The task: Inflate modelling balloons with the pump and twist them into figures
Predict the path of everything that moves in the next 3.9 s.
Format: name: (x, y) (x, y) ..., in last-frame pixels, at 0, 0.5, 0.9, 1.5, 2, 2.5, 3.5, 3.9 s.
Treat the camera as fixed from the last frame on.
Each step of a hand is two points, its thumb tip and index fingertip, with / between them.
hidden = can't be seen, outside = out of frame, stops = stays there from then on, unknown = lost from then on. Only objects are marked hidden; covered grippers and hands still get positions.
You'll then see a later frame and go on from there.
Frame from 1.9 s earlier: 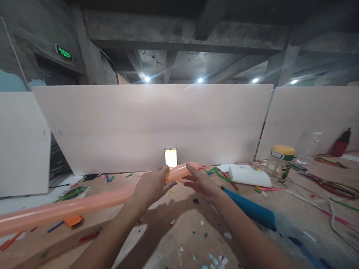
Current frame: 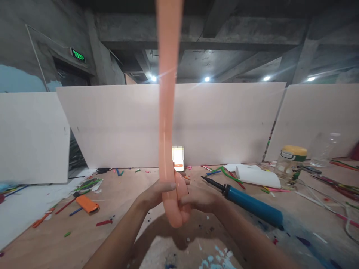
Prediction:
long peach modelling balloon: (167, 120) (196, 129) (204, 152) (199, 160) (187, 155) (192, 141) (171, 136) (182, 151)
left hand: (174, 186)/(184, 177) (181, 185)/(182, 171) (183, 185)/(181, 175) (188, 208)/(192, 220) (183, 189)/(201, 205) (180, 176)/(193, 186) (172, 176)/(179, 173) (173, 180)/(179, 188)
right hand: (179, 203)/(169, 185) (183, 179)/(184, 169) (181, 176)/(181, 176) (186, 203)/(182, 193) (194, 196)/(178, 182) (184, 174)/(180, 172) (174, 183)/(173, 182) (173, 192)/(166, 187)

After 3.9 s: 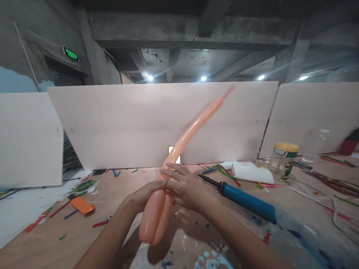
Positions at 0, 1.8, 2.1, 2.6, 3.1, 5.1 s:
long peach modelling balloon: (178, 149) (192, 169) (204, 176) (210, 169) (213, 169) (137, 151)
left hand: (169, 179)/(175, 186) (166, 195)/(173, 188) (172, 197)/(174, 195) (174, 184)/(178, 176) (174, 184)/(179, 174) (216, 149)/(209, 134)
right hand: (169, 190)/(162, 186) (165, 195)/(165, 198) (169, 189)/(166, 190) (173, 181)/(169, 180) (176, 180)/(171, 181) (197, 145)/(188, 144)

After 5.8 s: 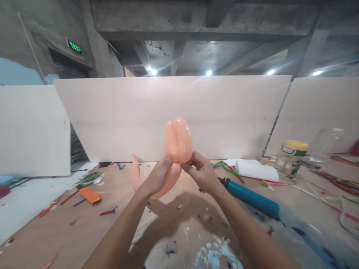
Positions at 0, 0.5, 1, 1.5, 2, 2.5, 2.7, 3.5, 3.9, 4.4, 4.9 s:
long peach modelling balloon: (171, 179) (147, 190) (146, 187) (177, 172) (170, 177) (161, 185) (160, 187) (158, 187) (166, 184) (163, 187) (163, 189)
left hand: (172, 156)/(179, 163) (186, 165)/(179, 148) (179, 160)/(178, 156) (178, 160)/(174, 148) (176, 155)/(173, 145) (176, 168)/(181, 158) (176, 168)/(181, 157) unknown
right hand: (181, 166)/(178, 162) (185, 165)/(178, 163) (180, 165)/(178, 166) (181, 167)/(178, 165) (182, 167)/(176, 165) (177, 174)/(171, 171) (179, 171)/(174, 172) (181, 169)/(178, 171) (185, 169)/(180, 169) (184, 170)/(178, 170) (186, 169)/(181, 174)

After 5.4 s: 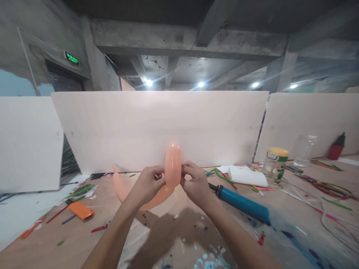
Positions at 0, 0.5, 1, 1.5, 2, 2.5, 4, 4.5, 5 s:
long peach modelling balloon: (159, 197) (160, 188) (131, 200) (153, 203) (116, 203) (131, 172) (136, 172) (142, 168) (129, 174)
left hand: (168, 177)/(175, 178) (164, 173)/(166, 175) (168, 170)/(170, 171) (173, 180)/(177, 181) (166, 178)/(171, 180) (158, 174)/(164, 178) (165, 185)/(178, 187) (173, 194)/(181, 178) (173, 198)/(179, 184)
right hand: (179, 176)/(177, 180) (168, 185)/(167, 171) (178, 166)/(178, 163) (180, 178)/(181, 171) (175, 172)/(176, 170) (177, 177)/(169, 183) unknown

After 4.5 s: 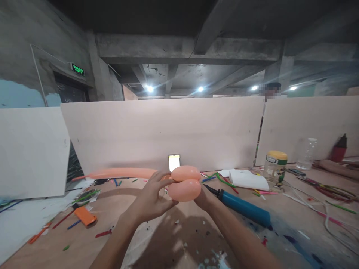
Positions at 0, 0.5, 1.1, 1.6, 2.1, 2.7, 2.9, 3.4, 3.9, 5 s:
long peach modelling balloon: (145, 173) (133, 178) (126, 198) (123, 204) (128, 196) (136, 191) (126, 205) (112, 222) (128, 221) (134, 216)
left hand: (174, 198)/(181, 183) (174, 202)/(179, 188) (175, 199)/(178, 190) (177, 200)/(179, 190) (176, 201)/(178, 193) (167, 179)/(168, 187) (165, 175)/(166, 181) (171, 187)/(169, 176) (178, 193)/(174, 184) (182, 200)/(175, 203)

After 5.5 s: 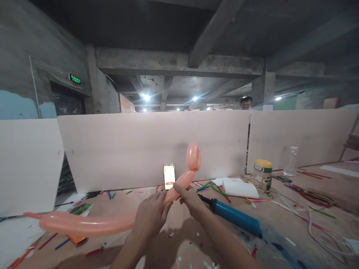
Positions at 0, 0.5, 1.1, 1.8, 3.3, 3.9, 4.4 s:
long peach modelling balloon: (128, 220) (130, 223) (142, 237) (123, 219) (115, 228) (125, 218) (171, 197)
left hand: (169, 201)/(168, 194) (167, 203)/(167, 203) (170, 206)/(170, 222) (167, 202)/(164, 193) (160, 204)/(156, 198) (168, 203)/(165, 207) (168, 201)/(168, 211)
right hand: (175, 183)/(177, 188) (173, 190)/(175, 196) (176, 208)/(170, 202) (175, 184)/(176, 188) (187, 176)/(188, 171) (171, 196)/(171, 200) (177, 198)/(174, 187)

